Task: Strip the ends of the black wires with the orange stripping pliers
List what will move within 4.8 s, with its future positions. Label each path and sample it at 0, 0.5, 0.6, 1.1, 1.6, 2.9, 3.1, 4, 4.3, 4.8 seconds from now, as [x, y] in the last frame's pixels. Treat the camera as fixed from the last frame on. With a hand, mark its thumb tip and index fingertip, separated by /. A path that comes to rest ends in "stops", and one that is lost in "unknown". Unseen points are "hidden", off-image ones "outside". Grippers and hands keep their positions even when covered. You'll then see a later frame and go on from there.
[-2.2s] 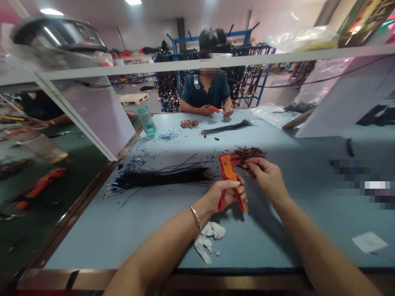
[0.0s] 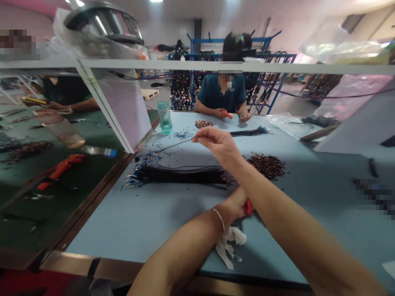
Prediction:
orange stripping pliers: [248, 206] [249, 177] [246, 174] [246, 171] [252, 173] [244, 172] [248, 173] [256, 175] [253, 175] [254, 178]
single black wire: [173, 146] [354, 169] [353, 177] [302, 188] [307, 194] [315, 204] [339, 205] [344, 204] [343, 202] [358, 206]
left hand: [260, 185]/[260, 189] [262, 191]/[264, 182] [260, 184]/[261, 175] [255, 180]/[259, 173] [261, 186]/[267, 180] [251, 178]/[257, 173] [255, 180]/[262, 177] [265, 188]/[269, 182] [269, 191]/[268, 181] [268, 196]/[266, 183]
right hand: [197, 138]/[195, 138] [330, 161]/[331, 163] [317, 169]/[316, 171] [284, 180]/[278, 184] [270, 190]/[264, 192] [272, 185]/[266, 185] [289, 186]/[280, 184] [294, 180]/[285, 180] [294, 182]/[287, 183] [304, 182]/[295, 182]

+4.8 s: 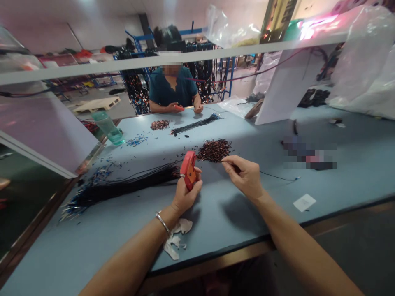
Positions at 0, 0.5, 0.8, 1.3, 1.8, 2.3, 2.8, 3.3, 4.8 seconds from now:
orange stripping pliers: [189, 172] [212, 182] [208, 178] [208, 178] [210, 179] [209, 180] [195, 172] [199, 173] [212, 183]
single black wire: [260, 171] [255, 179] [253, 180] [254, 180] [259, 172] [253, 174] [255, 170] [252, 174] [249, 175]
left hand: [204, 184]/[201, 173] [205, 185]/[205, 176] [199, 185]/[201, 174] [201, 186]/[200, 173] [201, 184]/[199, 175] [202, 183]/[200, 176] [204, 193]/[207, 185] [205, 193]/[208, 181] [207, 187]/[205, 179]
right hand: [225, 163]/[222, 164] [224, 161]/[223, 165] [218, 172]/[216, 174] [219, 172]/[219, 175] [232, 158]/[230, 161] [222, 166]/[221, 168] [223, 165]/[223, 166] [221, 168]/[220, 172] [214, 182]/[214, 181]

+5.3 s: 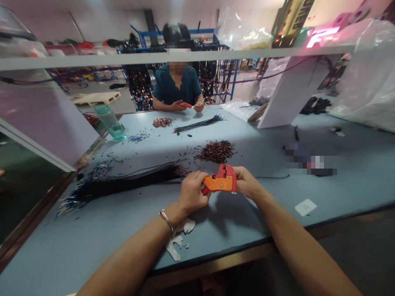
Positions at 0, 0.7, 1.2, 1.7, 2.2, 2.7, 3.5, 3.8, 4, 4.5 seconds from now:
orange stripping pliers: [216, 183] [216, 182] [216, 182] [216, 181] [209, 173] [201, 174] [205, 175] stops
left hand: [209, 187]/[210, 181] [210, 187]/[209, 180] [209, 187]/[209, 181] [207, 188]/[208, 186] [207, 186]/[208, 186] [205, 191]/[216, 186] [206, 195]/[218, 190] [207, 196]/[219, 191] stops
right hand: [219, 184]/[220, 184] [219, 184]/[219, 183] [219, 184]/[217, 184] [218, 184]/[216, 184] [220, 177]/[218, 180] [227, 167]/[222, 167] [231, 165]/[226, 166] stops

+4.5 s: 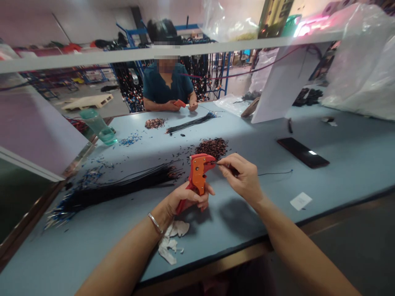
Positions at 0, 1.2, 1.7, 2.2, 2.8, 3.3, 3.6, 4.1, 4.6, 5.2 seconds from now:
orange stripping pliers: [197, 178] [209, 185] [200, 178] [199, 176] [200, 180] stops
single black wire: [253, 174] [251, 176] [251, 174] [255, 172] [257, 168] [257, 167] [255, 167] [254, 171] stops
left hand: [199, 200]/[213, 194] [199, 196]/[218, 185] [207, 199]/[213, 185] [204, 198]/[210, 186] [205, 202]/[212, 190] [204, 202]/[212, 191] [205, 202]/[212, 191] [205, 203]/[213, 191] [206, 202]/[213, 191] [209, 202]/[211, 195]
right hand: [222, 166]/[219, 166] [220, 167]/[218, 164] [226, 159]/[220, 158] [223, 163]/[221, 164] [225, 165]/[224, 168] [228, 166]/[224, 169] [227, 166]/[222, 168] [226, 168]/[223, 170] stops

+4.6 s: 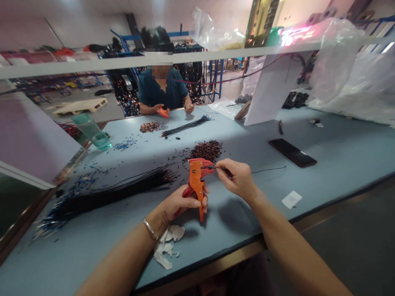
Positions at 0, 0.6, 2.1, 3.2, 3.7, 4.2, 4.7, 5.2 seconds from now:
orange stripping pliers: [196, 183] [197, 183] [197, 183] [183, 174] [187, 175] [195, 177] [208, 186] [207, 185]
single black wire: [246, 172] [246, 172] [247, 171] [252, 172] [247, 174] [241, 182] stops
left hand: [200, 205]/[207, 194] [204, 204]/[206, 197] [208, 203]/[202, 200] [195, 184]/[193, 183] [200, 189]/[199, 182] [194, 186]/[195, 176] [200, 190]/[201, 180] [200, 190]/[200, 179]
right hand: [220, 170]/[216, 171] [221, 170]/[217, 173] [221, 170]/[218, 174] [223, 164]/[222, 166] [218, 168]/[216, 170] [208, 174]/[211, 178] [209, 183]/[211, 182] [206, 186]/[210, 185]

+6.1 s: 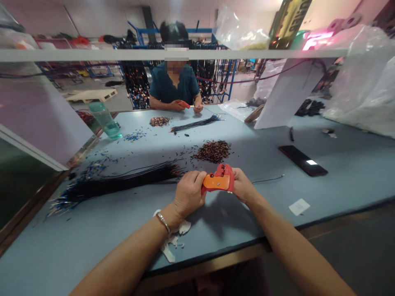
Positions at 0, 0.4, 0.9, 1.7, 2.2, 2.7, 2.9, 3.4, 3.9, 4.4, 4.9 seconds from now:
orange stripping pliers: [214, 182] [214, 181] [213, 181] [211, 178] [192, 167] [199, 173] [201, 174] [205, 178] stops
single black wire: [251, 182] [250, 181] [250, 181] [251, 183] [249, 177] [249, 177] [252, 178] [257, 177] stops
left hand: [206, 186]/[207, 177] [203, 185]/[206, 181] [203, 186]/[204, 184] [204, 186]/[202, 185] [206, 180]/[204, 176] [209, 189]/[210, 183] [209, 191]/[211, 185] [211, 198]/[214, 192] stops
right hand: [213, 183]/[218, 185] [215, 184]/[220, 187] [216, 183]/[220, 186] [215, 179]/[220, 185] [217, 175]/[216, 176] [219, 172]/[216, 173] [222, 168]/[225, 173] [229, 166]/[229, 170] [229, 168]/[225, 170] [228, 168]/[225, 171] [233, 168]/[230, 172]

